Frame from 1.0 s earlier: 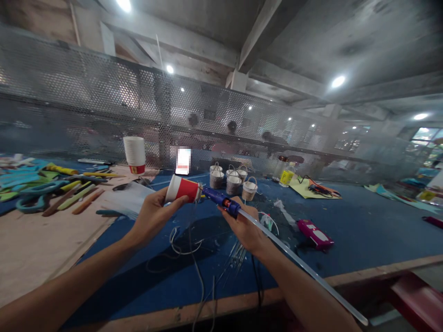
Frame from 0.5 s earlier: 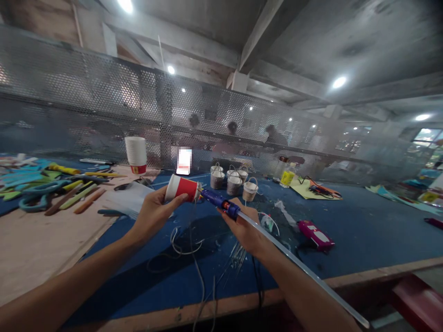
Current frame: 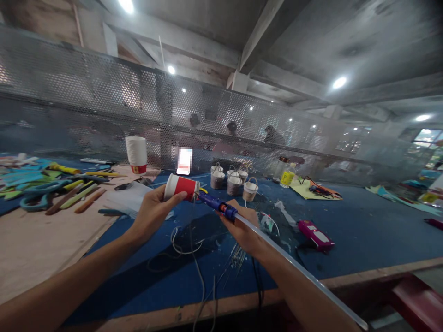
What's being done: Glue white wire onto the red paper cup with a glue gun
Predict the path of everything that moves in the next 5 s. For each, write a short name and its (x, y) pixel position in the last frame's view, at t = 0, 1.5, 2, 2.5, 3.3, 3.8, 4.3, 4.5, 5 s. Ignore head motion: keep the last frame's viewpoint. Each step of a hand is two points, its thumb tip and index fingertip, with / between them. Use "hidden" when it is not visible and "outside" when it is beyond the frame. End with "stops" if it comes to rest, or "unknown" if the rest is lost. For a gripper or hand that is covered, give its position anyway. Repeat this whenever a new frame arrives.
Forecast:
red paper cup: (182, 188) (181, 191) (181, 191) (183, 193) (193, 204) stops
long white wire: (201, 277) (201, 277) (201, 277) (208, 276) (211, 273) stops
left hand: (186, 194)/(185, 192) (184, 190)/(185, 187) (186, 191)/(187, 189) (188, 193)/(188, 193) (199, 206)/(199, 205) (199, 208)/(199, 207) stops
right hand: (221, 214)/(224, 212) (222, 210)/(237, 219) (212, 205)/(211, 208) (204, 201)/(203, 208) (213, 198)/(213, 200) stops

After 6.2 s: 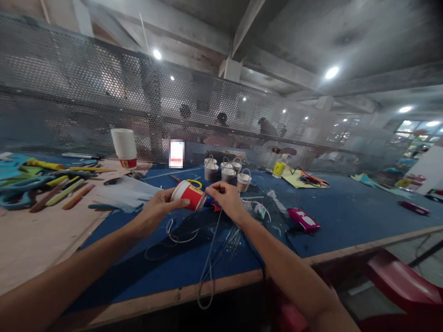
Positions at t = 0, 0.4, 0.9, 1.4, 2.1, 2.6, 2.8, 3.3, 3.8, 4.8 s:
red paper cup: (188, 196) (188, 195) (188, 196) (183, 188) (176, 182) (163, 181) (166, 184) (172, 187) stops
blue glue gun: (210, 202) (210, 202) (210, 202) (215, 203) (220, 203) (220, 188) (221, 178) (217, 198) (210, 203) (212, 204)
left hand: (193, 200)/(194, 198) (192, 198)/(194, 197) (194, 200)/(195, 194) (186, 191)/(187, 185) (179, 184)/(178, 178) (169, 181)/(168, 178) (172, 182)/(171, 180) (176, 187)/(176, 184) stops
right hand: (208, 188)/(208, 191) (206, 189)/(207, 192) (207, 190)/(207, 194) (201, 196)/(201, 200) (221, 206)/(230, 209) (223, 192)/(223, 201) (222, 189)/(222, 191) (211, 206)/(213, 204) (210, 212)/(212, 210) (212, 210)/(214, 209)

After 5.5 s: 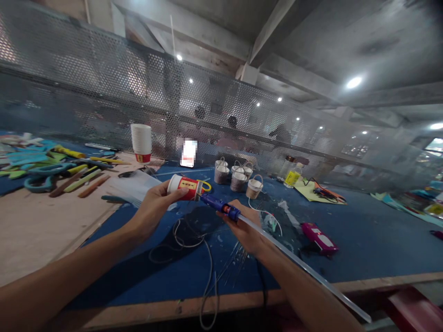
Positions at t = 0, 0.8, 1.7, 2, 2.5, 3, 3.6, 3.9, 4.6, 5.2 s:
red paper cup: (185, 188) (185, 188) (187, 188) (187, 189) (188, 189) (183, 185) (181, 186) (181, 187) (182, 185) (190, 197)
blue glue gun: (223, 207) (225, 206) (227, 204) (227, 204) (228, 203) (229, 201) (231, 198) (227, 203) (227, 211) hidden
left hand: (189, 188)/(191, 186) (189, 189)/(191, 186) (191, 191)/(193, 189) (192, 192)/(194, 190) (193, 192)/(194, 190) (187, 187)/(189, 184) (184, 184)/(185, 183) (185, 184)/(187, 183) (186, 184)/(189, 184) (197, 195)/(198, 199)
right hand: (222, 215)/(226, 214) (224, 213)/(227, 212) (226, 212)/(229, 211) (226, 211)/(230, 211) (226, 210)/(230, 210) (224, 208)/(228, 212) (229, 203)/(239, 213) (229, 205)/(239, 218) (182, 220)/(184, 211) (211, 198)/(209, 199)

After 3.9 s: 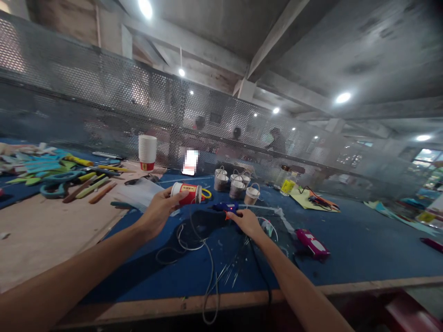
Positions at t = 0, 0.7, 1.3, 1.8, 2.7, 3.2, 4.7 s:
red paper cup: (186, 194) (188, 192) (195, 202) (192, 200) (196, 207) stops
left hand: (190, 191)/(191, 190) (192, 191)/(194, 191) (201, 201)/(202, 204) (198, 199)/(199, 199) (202, 207)/(204, 206) stops
right hand: (228, 211)/(238, 223) (188, 222)/(188, 215) (213, 203)/(211, 204) (209, 214)/(210, 214) (213, 207)/(213, 207) stops

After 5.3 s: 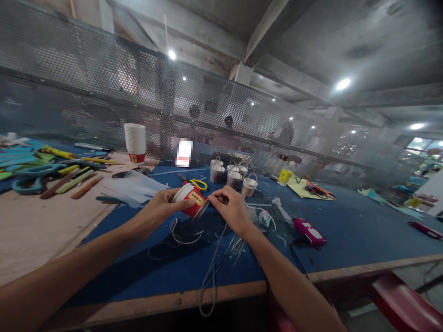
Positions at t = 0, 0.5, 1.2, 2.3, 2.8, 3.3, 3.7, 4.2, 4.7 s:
red paper cup: (191, 200) (191, 200) (191, 200) (192, 199) (192, 192) (188, 194) (182, 187) (178, 183) (169, 185)
blue glue gun: hidden hidden (218, 209) (218, 209) hidden hidden hidden (223, 205) (225, 193)
long white wire: (213, 262) (212, 262) (211, 262) (211, 261) (206, 259) (206, 261) (202, 264) (199, 267) (199, 267)
left hand: (197, 201)/(197, 201) (196, 202)/(199, 199) (196, 202)/(200, 200) (195, 201)/(199, 198) (193, 197)/(197, 193) (193, 196)/(194, 194) (187, 189)/(190, 187) (185, 185)/(187, 183) (176, 186)/(177, 185)
right hand: (211, 197)/(211, 199) (212, 197)/(211, 199) (211, 197)/(212, 199) (211, 195)/(210, 199) (210, 197)/(211, 192) (210, 199)/(208, 194) (208, 200)/(206, 195) (226, 212)/(235, 218) (233, 198)/(231, 204)

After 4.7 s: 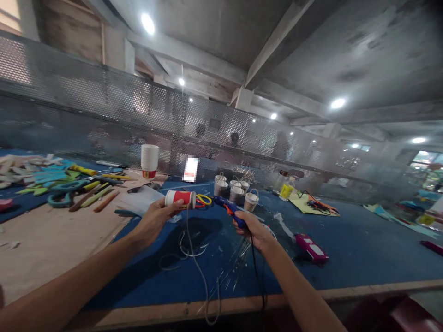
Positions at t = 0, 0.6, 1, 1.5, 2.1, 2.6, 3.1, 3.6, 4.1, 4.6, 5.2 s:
blue glue gun: (229, 207) (228, 198) (222, 214) (216, 218) stops
left hand: (186, 200)/(187, 199) (189, 205)/(188, 204) (191, 208)/(192, 206) stops
right hand: (236, 212)/(234, 218) (225, 208)/(223, 207) (217, 221)/(218, 223) (215, 227)/(216, 228) (216, 229)/(218, 228) stops

